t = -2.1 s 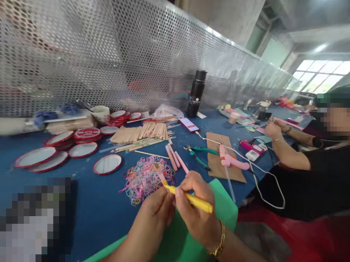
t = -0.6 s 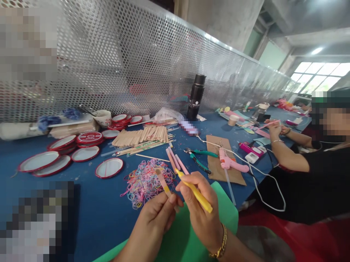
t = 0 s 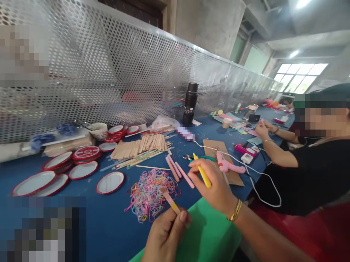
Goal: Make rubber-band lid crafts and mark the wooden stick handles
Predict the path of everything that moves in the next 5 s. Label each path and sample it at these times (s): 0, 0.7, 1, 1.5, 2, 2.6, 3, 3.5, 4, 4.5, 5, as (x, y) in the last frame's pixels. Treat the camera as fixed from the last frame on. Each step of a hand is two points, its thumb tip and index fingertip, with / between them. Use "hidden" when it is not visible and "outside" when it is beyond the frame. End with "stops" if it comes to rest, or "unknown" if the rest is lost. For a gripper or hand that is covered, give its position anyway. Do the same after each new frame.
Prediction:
wooden craft stick with pink and yellow marks: (172, 204) (167, 199) (158, 196) (163, 191) (156, 191) (162, 196) (161, 199) (159, 193) (158, 198) (165, 201) (168, 200)
yellow marker: (203, 172) (173, 149) (180, 149) (193, 201) (203, 203) (198, 203) (198, 204) (190, 166) (187, 167) stops
clear marker cap: hidden hidden hidden (172, 199) (169, 198) (178, 203) (178, 206) hidden hidden hidden hidden
left hand: (189, 212)/(192, 228) (178, 203)/(185, 210) (168, 198)/(174, 212) (172, 196)/(172, 212) (167, 194)/(168, 212) (175, 198)/(175, 213) (178, 202)/(179, 212) (172, 198)/(175, 203) (168, 200)/(178, 204) (183, 205)/(186, 215) (188, 208)/(187, 218)
right hand: (192, 173)/(191, 169) (172, 152)/(171, 148) (173, 154)/(173, 148) (176, 204)/(177, 199) (201, 202)/(184, 196) (192, 198)/(190, 205) (191, 202)/(190, 211) (188, 172)/(185, 166) (176, 238)/(173, 204) (179, 228)/(173, 215) (180, 228)/(177, 207)

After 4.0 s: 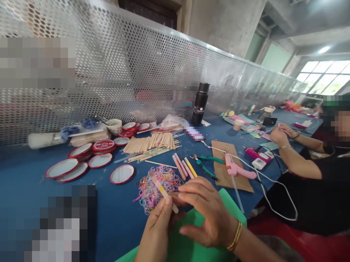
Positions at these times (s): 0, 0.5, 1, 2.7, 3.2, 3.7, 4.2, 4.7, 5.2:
wooden craft stick with pink and yellow marks: (164, 192) (170, 196) (173, 195) (177, 197) (177, 197) (169, 201) (169, 201) (177, 198) (179, 200)
pink hot glue gun: (235, 168) (235, 168) (235, 168) hidden (268, 193) (212, 209) (212, 201) (214, 192) (212, 193)
left hand: (173, 196)/(182, 201) (188, 202)/(190, 213) (193, 205)/(191, 215) (195, 208)/(191, 216) (194, 209)/(190, 217) (194, 209)/(192, 215) (192, 209)/(190, 213) (179, 201)/(177, 200) unknown
right hand: (179, 232)/(178, 199) (183, 224)/(178, 210) (183, 223)/(182, 203) unknown

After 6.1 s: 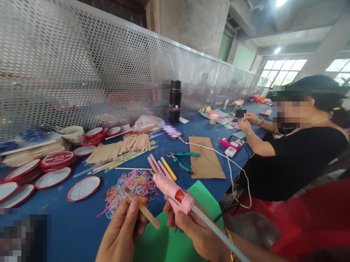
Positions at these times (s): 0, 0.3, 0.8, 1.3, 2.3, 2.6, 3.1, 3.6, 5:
pink hot glue gun: (174, 195) (179, 192) (180, 200) (180, 210) (180, 210) (181, 210) (182, 210) (183, 211) (183, 214)
left hand: (141, 206)/(143, 201) (140, 200)/(142, 199) (138, 195)/(142, 196) stops
right hand: (178, 214)/(167, 210) (183, 206)/(169, 210) (187, 210)/(170, 218) (191, 219)/(175, 236) (190, 219)/(178, 235) (191, 219)/(180, 236) (193, 219)/(183, 236) (194, 220)/(186, 234) (194, 217)/(191, 238)

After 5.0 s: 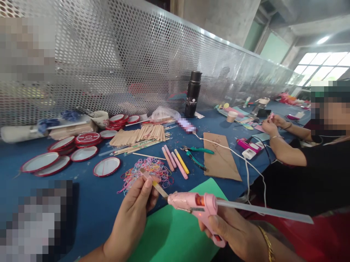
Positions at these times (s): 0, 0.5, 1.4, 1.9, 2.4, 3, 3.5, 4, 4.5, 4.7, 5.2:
wooden craft stick with pink and yellow marks: (156, 185) (156, 186) (156, 185) (157, 184) (157, 184) (157, 184) (158, 188) (158, 188) (158, 191) (157, 191) (157, 193)
pink hot glue gun: (196, 206) (233, 179) (222, 171) stops
right hand: (207, 211)/(201, 230) (234, 192)/(219, 183) (231, 176)/(225, 168) (236, 173)/(233, 159) (254, 157)/(258, 156) (248, 153)/(264, 140) (247, 155)/(260, 138) (214, 167)/(212, 161) (172, 192)/(167, 189) (177, 177)/(175, 180) (121, 170)/(120, 160)

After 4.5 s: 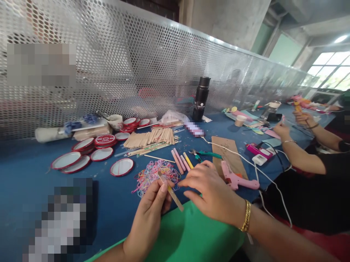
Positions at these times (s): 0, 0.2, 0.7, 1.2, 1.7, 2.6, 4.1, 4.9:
red-rimmed white lid: (122, 167) (122, 167) (122, 167) (121, 168) (175, 145) (194, 220) (187, 209) (184, 211)
right hand: (183, 194)/(178, 190) (188, 179)/(186, 181) (135, 170)/(134, 160) (122, 179)/(120, 160) (176, 160)/(169, 138) (197, 250)/(187, 198) (188, 227)/(194, 191) (186, 227)/(190, 193)

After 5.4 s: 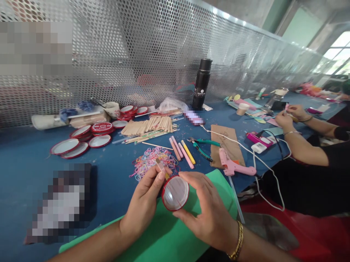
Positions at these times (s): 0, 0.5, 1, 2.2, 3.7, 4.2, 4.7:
wooden craft stick with pink and yellow marks: (166, 175) (166, 175) (168, 171) (160, 159) (157, 157) (143, 150) (137, 147)
red-rimmed white lid: (175, 193) (175, 192) (176, 188) (164, 176) (161, 173) (148, 163) (143, 158)
left hand: (166, 172)/(170, 174) (164, 172)/(170, 174) (164, 174)/(167, 170) (165, 167)/(163, 162) (162, 165)/(155, 157) (151, 155)/(144, 149) (143, 153)/(138, 146)
right hand: (177, 207)/(181, 177) (176, 206)/(181, 177) (177, 202)/(183, 173) (172, 175)/(174, 152) (164, 176)/(165, 154) (149, 158)/(147, 146) (144, 153)/(145, 154)

